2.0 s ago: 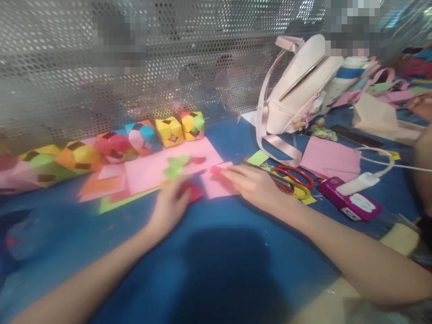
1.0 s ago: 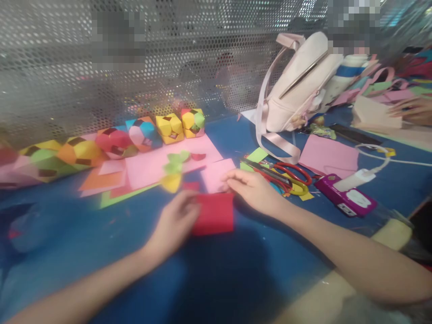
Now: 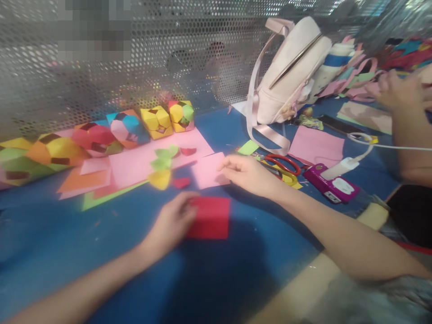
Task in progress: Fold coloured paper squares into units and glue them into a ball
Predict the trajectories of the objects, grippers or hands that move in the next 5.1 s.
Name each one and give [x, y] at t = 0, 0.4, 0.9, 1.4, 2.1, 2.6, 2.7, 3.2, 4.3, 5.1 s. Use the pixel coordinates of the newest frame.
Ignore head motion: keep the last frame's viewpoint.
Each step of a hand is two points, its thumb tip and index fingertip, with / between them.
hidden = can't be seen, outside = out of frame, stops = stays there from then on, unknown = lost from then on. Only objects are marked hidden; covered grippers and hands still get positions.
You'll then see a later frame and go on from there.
left hand: [194, 210]/[199, 199] [194, 209]/[199, 199] [195, 209]/[200, 200] [192, 208]/[198, 195] [188, 208]/[192, 215] [188, 209]/[191, 216] [188, 209]/[191, 216] [187, 209]/[190, 216] [184, 209]/[188, 216] [186, 208]/[193, 213]
right hand: [222, 173]/[218, 173] [244, 154]/[237, 157] [215, 192]/[213, 192] [217, 199]/[215, 201] [215, 211]/[221, 218] [217, 217]/[225, 226] [217, 218]/[225, 227] [218, 223]/[226, 229] [226, 235]/[220, 236] [225, 239]/[219, 238]

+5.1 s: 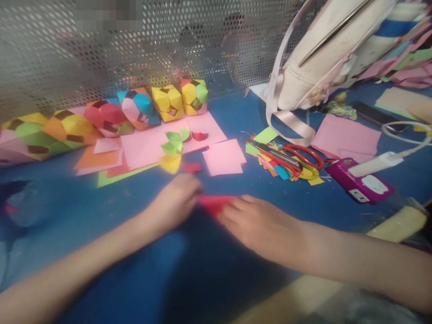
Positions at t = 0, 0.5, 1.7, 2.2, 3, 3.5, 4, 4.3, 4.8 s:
red paper square: [215, 204] [222, 205] [225, 203] [226, 204] [227, 203] [224, 204] [219, 205] [222, 205] [217, 210]
left hand: [195, 193]/[202, 199] [222, 227]/[221, 227] [220, 222]/[228, 210] [219, 224]/[225, 215] [219, 225]/[224, 219] [219, 224]/[226, 216] [218, 226]/[222, 213] [216, 224]/[213, 209] [206, 210]/[206, 214]

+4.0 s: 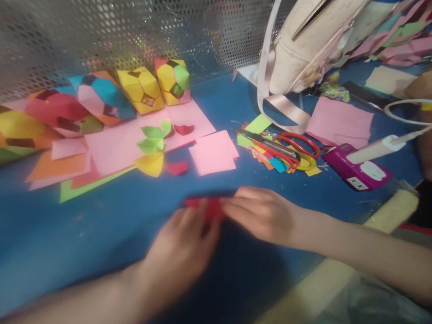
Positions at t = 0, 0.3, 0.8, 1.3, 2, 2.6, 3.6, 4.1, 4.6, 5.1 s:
red paper square: [211, 209] [214, 209] [209, 215] [215, 211] [215, 209] [216, 206] [210, 196] [212, 190] [212, 197] [219, 191]
left hand: [212, 233]/[216, 217] [209, 231]/[205, 214] [197, 216]/[197, 220] [200, 209]/[203, 202] [210, 225]/[214, 201] [207, 217]/[208, 210] [204, 195]/[206, 207] [209, 199]/[210, 215] [212, 207]/[209, 220] [197, 199]/[192, 209]
right hand: [233, 209]/[228, 216] [245, 200]/[240, 211] [219, 221]/[206, 212] [238, 201]/[238, 209] [233, 192]/[223, 193] [238, 178]/[226, 180] [216, 202]/[220, 204] [215, 202]/[215, 206] [211, 213]/[219, 224] [240, 184]/[238, 184]

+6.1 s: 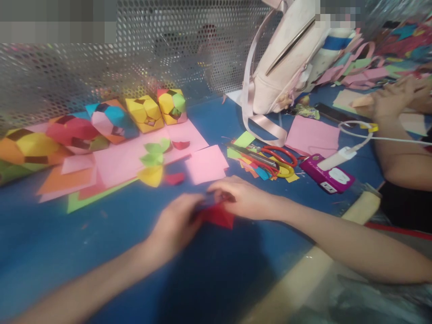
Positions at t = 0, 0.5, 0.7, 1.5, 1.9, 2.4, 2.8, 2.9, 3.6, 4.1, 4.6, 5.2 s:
red paper square: [218, 215] [222, 213] [222, 213] [208, 217] [207, 215] [206, 216] [201, 204] [194, 199] [194, 203] [198, 204] [196, 205] [202, 212]
left hand: [198, 212]/[206, 203] [204, 220]/[210, 219] [201, 220]/[210, 220] [195, 211]/[201, 208] [195, 210]/[201, 207] [192, 214]/[200, 210] [188, 204]/[193, 198] [186, 199]/[188, 192] [184, 194]/[186, 190] [189, 199]/[188, 190] [189, 200]/[191, 195] [197, 201]/[200, 203]
right hand: [227, 201]/[207, 195] [231, 198]/[222, 201] [233, 195]/[222, 199] [222, 186]/[212, 185] [221, 182]/[213, 184] [221, 189]/[222, 198] [222, 187]/[223, 197] [219, 186]/[219, 193] [207, 191]/[207, 188] [207, 192]/[211, 194] [205, 193]/[203, 192] [201, 199]/[204, 199]

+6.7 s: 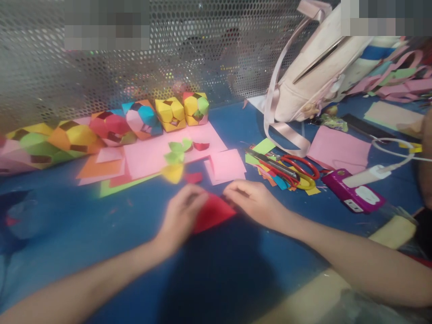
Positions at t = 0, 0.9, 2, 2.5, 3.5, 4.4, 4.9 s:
red paper square: [213, 212] [219, 219] [216, 222] [214, 219] [215, 218] [214, 216] [216, 219]
left hand: [206, 195]/[206, 201] [215, 206]/[216, 204] [214, 206]/[217, 213] [213, 206]/[218, 212] [214, 205]/[217, 211] [213, 205]/[214, 210] [214, 208]/[216, 213]
right hand: [228, 192]/[228, 201] [222, 204]/[222, 207] [223, 207]/[221, 211] [226, 208]/[219, 215] [227, 205]/[221, 205] [225, 205]/[220, 201] [222, 205]/[221, 211]

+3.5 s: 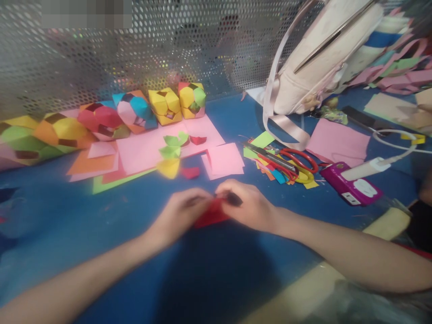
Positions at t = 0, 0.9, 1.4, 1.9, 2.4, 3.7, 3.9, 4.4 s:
left hand: [211, 200]/[215, 206] [210, 200]/[211, 205] [211, 203]/[213, 208] [213, 204]/[215, 208] [202, 200]/[211, 196] [210, 204]/[215, 211] [209, 204]/[213, 211] [208, 205]/[212, 202]
right hand: [225, 200]/[218, 200] [222, 200]/[217, 196] [220, 200]/[218, 206] [220, 201]/[219, 207] [223, 197]/[223, 203] [222, 202]/[225, 211] stops

